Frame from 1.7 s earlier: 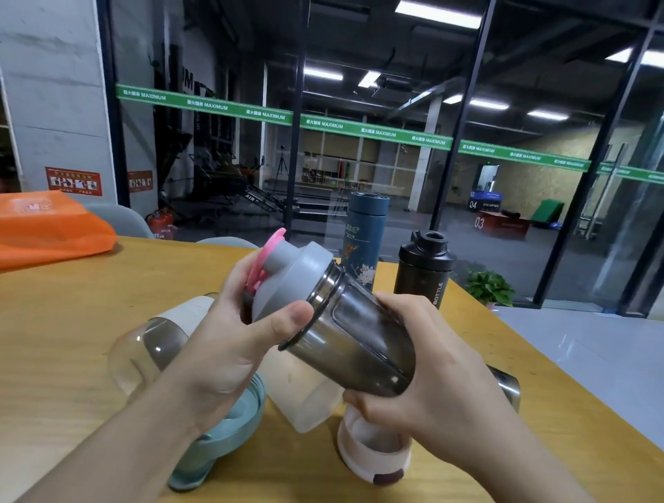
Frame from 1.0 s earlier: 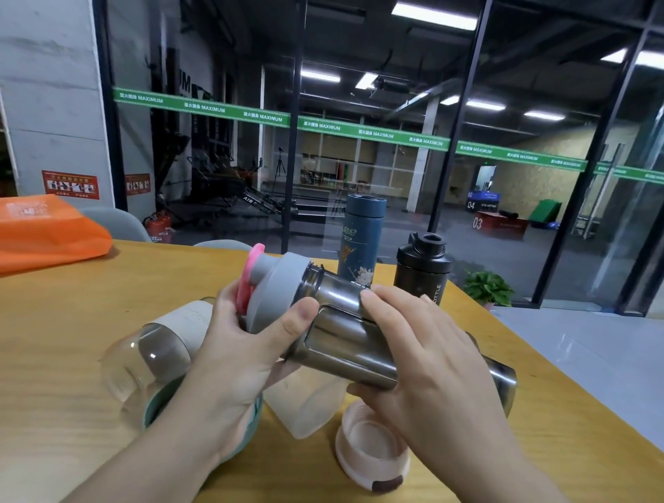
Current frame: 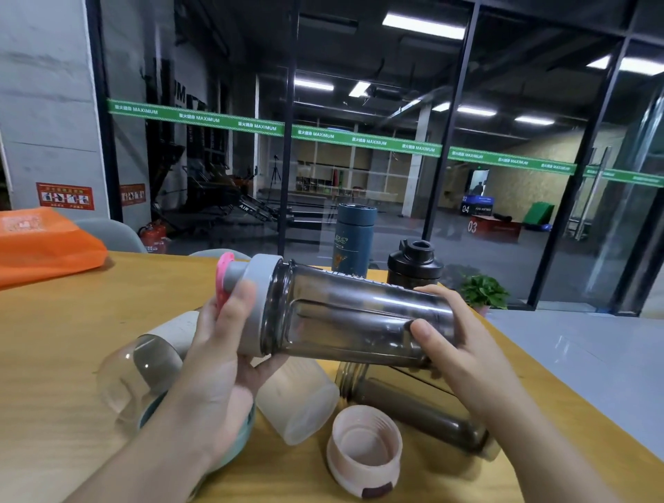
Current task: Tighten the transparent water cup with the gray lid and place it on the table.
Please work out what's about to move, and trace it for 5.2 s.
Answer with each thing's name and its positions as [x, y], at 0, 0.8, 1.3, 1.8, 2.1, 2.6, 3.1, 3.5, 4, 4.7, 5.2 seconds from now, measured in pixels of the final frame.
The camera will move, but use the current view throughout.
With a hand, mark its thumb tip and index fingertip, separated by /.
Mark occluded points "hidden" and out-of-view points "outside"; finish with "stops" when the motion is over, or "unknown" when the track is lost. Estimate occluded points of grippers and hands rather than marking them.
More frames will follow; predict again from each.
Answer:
smoky transparent MYPROTEIN shaker cup: [363, 318] [350, 318] [360, 318] [361, 318] [371, 318] [378, 326] [387, 335] [378, 325] [375, 321] [376, 325] [367, 319]
gray shaker lid with pink loop: [250, 302] [239, 302] [245, 296] [252, 297] [254, 309] [262, 317] [277, 323] [264, 317] [256, 313] [259, 314] [248, 308]
left hand: [264, 298]/[265, 269] [252, 293]/[248, 270] [274, 294]/[247, 260] [271, 306]/[252, 264] [278, 344]/[252, 267] [296, 364]/[281, 275] [310, 392]/[288, 273] [300, 356]/[278, 269] [285, 351]/[267, 262] [287, 340]/[272, 266] [275, 320]/[270, 275]
right hand: [413, 327]/[414, 287] [385, 375]/[398, 288] [404, 336]/[404, 283] [396, 355]/[410, 288] [411, 342]/[420, 273] [428, 331]/[420, 282] [437, 309]/[412, 307] [439, 348]/[420, 273] [448, 349]/[414, 287] [427, 312]/[412, 287] [432, 347]/[406, 299]

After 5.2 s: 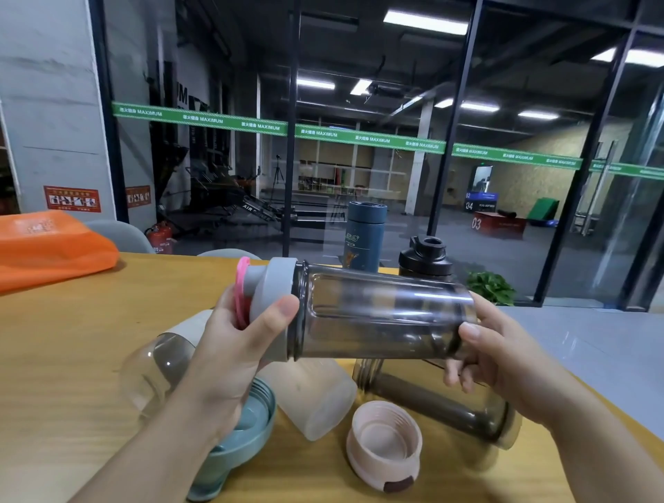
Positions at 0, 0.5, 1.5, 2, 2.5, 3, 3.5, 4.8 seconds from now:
smoky transparent MYPROTEIN shaker cup: [386, 315] [396, 326] [390, 313] [397, 317] [378, 312] [386, 318] [392, 315] [390, 323]
gray shaker lid with pink loop: [271, 305] [281, 308] [278, 304] [290, 304] [265, 306] [276, 308] [280, 302] [286, 302]
left hand: [302, 316]/[289, 273] [312, 328]/[294, 279] [307, 306]/[288, 271] [324, 332]/[300, 268] [283, 291]/[284, 278] [298, 303]/[290, 274] [306, 319]/[290, 267] [313, 339]/[287, 263]
right hand: [456, 341]/[423, 295] [484, 308]/[426, 358] [456, 323]/[423, 295] [475, 294]/[424, 337] [436, 359]/[434, 273] [460, 324]/[422, 314] [469, 292]/[418, 341] [455, 291]/[413, 340]

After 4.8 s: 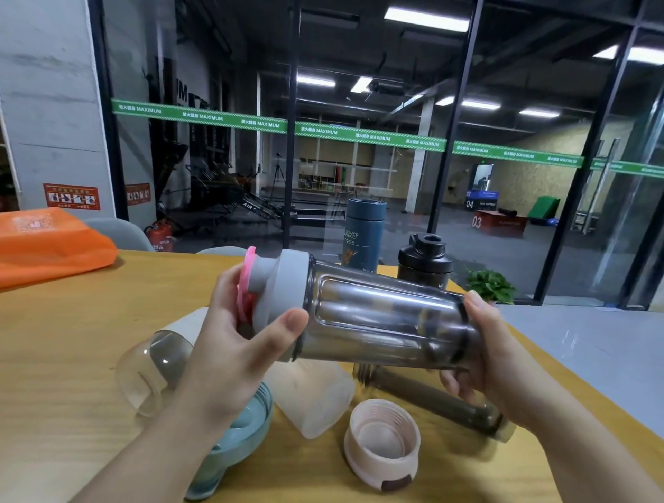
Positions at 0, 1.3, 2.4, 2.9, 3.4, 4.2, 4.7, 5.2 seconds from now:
smoky transparent MYPROTEIN shaker cup: [388, 320] [385, 313] [392, 315] [396, 322] [408, 324] [412, 307] [406, 311] [505, 277]
gray shaker lid with pink loop: [281, 299] [272, 303] [276, 305] [289, 306] [308, 316] [303, 305] [314, 306] [472, 215]
left hand: [307, 336]/[282, 259] [299, 305]/[283, 270] [305, 318]/[287, 271] [319, 351]/[286, 275] [350, 385]/[294, 270] [345, 367]/[281, 270] [353, 386]/[292, 245] [338, 381]/[332, 304]
right hand: [454, 289]/[412, 338] [455, 328]/[442, 283] [462, 319]/[445, 280] [458, 302]/[427, 305] [470, 288]/[451, 327] [471, 279]/[459, 252] [393, 343]/[419, 265] [465, 314]/[525, 265]

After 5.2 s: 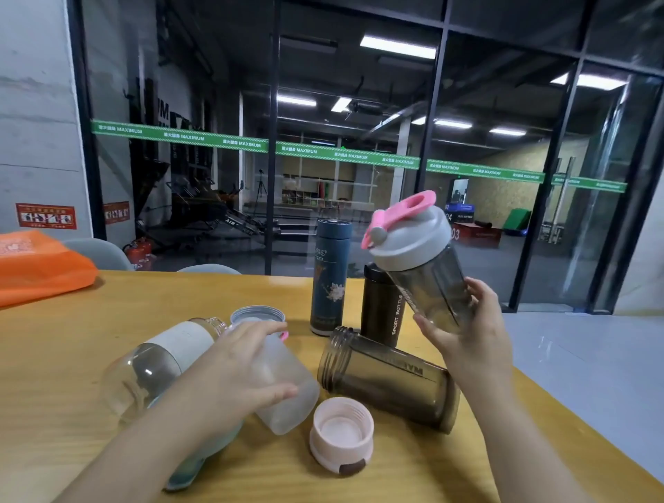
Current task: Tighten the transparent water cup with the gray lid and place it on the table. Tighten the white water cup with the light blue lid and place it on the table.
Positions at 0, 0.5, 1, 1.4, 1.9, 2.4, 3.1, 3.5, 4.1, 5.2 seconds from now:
smoky transparent MYPROTEIN shaker cup: [436, 287] [450, 325] [442, 328] [441, 328] [441, 331] stops
gray shaker lid with pink loop: [409, 236] [458, 273] [448, 276] [452, 280] [452, 283] stops
frosted white shaker cup: [275, 382] [275, 382] [275, 382] [275, 382] [275, 382] [275, 382] [275, 382] [275, 382] [253, 378] [271, 326]
light blue shaker lid: [201, 436] [201, 436] [201, 436] [201, 436] [201, 436] [216, 426] [227, 380] [224, 337] [224, 310] [219, 313]
left hand: [301, 380]/[295, 315] [272, 415]/[275, 314] [251, 421]/[267, 322] [262, 441]/[267, 328] [255, 438]/[268, 332] [262, 435]/[257, 361] [246, 339]/[266, 332] [207, 285]/[236, 307] [179, 280]/[225, 291] [216, 298]/[235, 298]
right hand: [414, 319]/[461, 276] [420, 341]/[448, 321] [414, 351]/[446, 328] [415, 354]/[442, 337] [413, 363]/[440, 342] [423, 317]/[487, 320] [324, 346]/[339, 315] [264, 404]/[294, 350] [269, 417]/[300, 375] [328, 375]/[325, 298]

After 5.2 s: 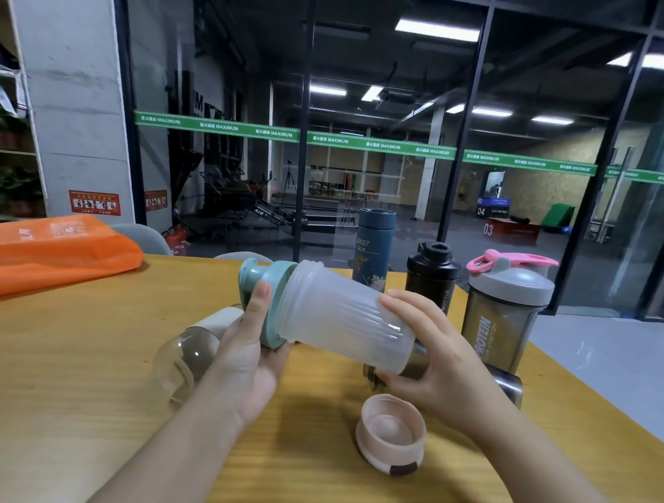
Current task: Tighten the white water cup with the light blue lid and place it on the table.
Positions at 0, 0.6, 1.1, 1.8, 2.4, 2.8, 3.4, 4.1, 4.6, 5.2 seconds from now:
frosted white shaker cup: [345, 317] [343, 326] [351, 324] [351, 322] [352, 337] [347, 327] [350, 327] [342, 326] [346, 331] [344, 326]
light blue shaker lid: [269, 300] [273, 298] [277, 295] [274, 300] [284, 309] [271, 309] [276, 307] [269, 307] [275, 307] [269, 307]
left hand: [268, 284]/[283, 285] [288, 292]/[288, 284] [293, 298]/[289, 281] [296, 299]/[293, 285] [297, 306]/[290, 292] [281, 298]/[292, 293] [285, 294]/[286, 291] [277, 296]/[287, 290] [287, 290]/[288, 290] [278, 294]/[289, 288]
right hand: [380, 370]/[379, 290] [372, 387]/[383, 303] [401, 342]/[392, 310] [398, 333]/[395, 309] [389, 358]/[394, 296] [376, 381]/[396, 301] [392, 328]/[392, 340] [375, 381]/[388, 298] [401, 337]/[398, 355] [371, 384]/[386, 302]

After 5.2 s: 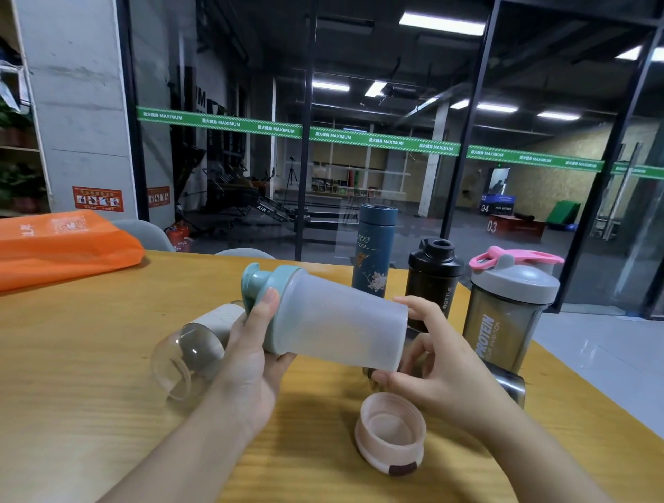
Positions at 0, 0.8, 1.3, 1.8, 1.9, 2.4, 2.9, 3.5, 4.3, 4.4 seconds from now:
frosted white shaker cup: [342, 324] [346, 327] [342, 324] [348, 329] [348, 328] [347, 315] [317, 323] [314, 317] [341, 328] [341, 329]
light blue shaker lid: [268, 304] [274, 303] [268, 303] [276, 301] [276, 302] [272, 284] [261, 270] [314, 252] [345, 271] [347, 272]
left hand: [275, 290]/[287, 285] [278, 291]/[286, 286] [275, 292]/[289, 286] [282, 297]/[288, 289] [283, 298]/[289, 289] [290, 297]/[276, 270] [280, 280]/[256, 251] [240, 287]/[241, 265] [254, 357]/[211, 307] [243, 368]/[213, 310]
right hand: [370, 383]/[386, 300] [395, 354]/[390, 302] [374, 383]/[392, 300] [392, 361]/[395, 329] [391, 358]/[393, 329] [395, 351]/[390, 296] [277, 334]/[315, 203] [297, 291]/[337, 235] [319, 302]/[364, 268] [322, 303]/[367, 270]

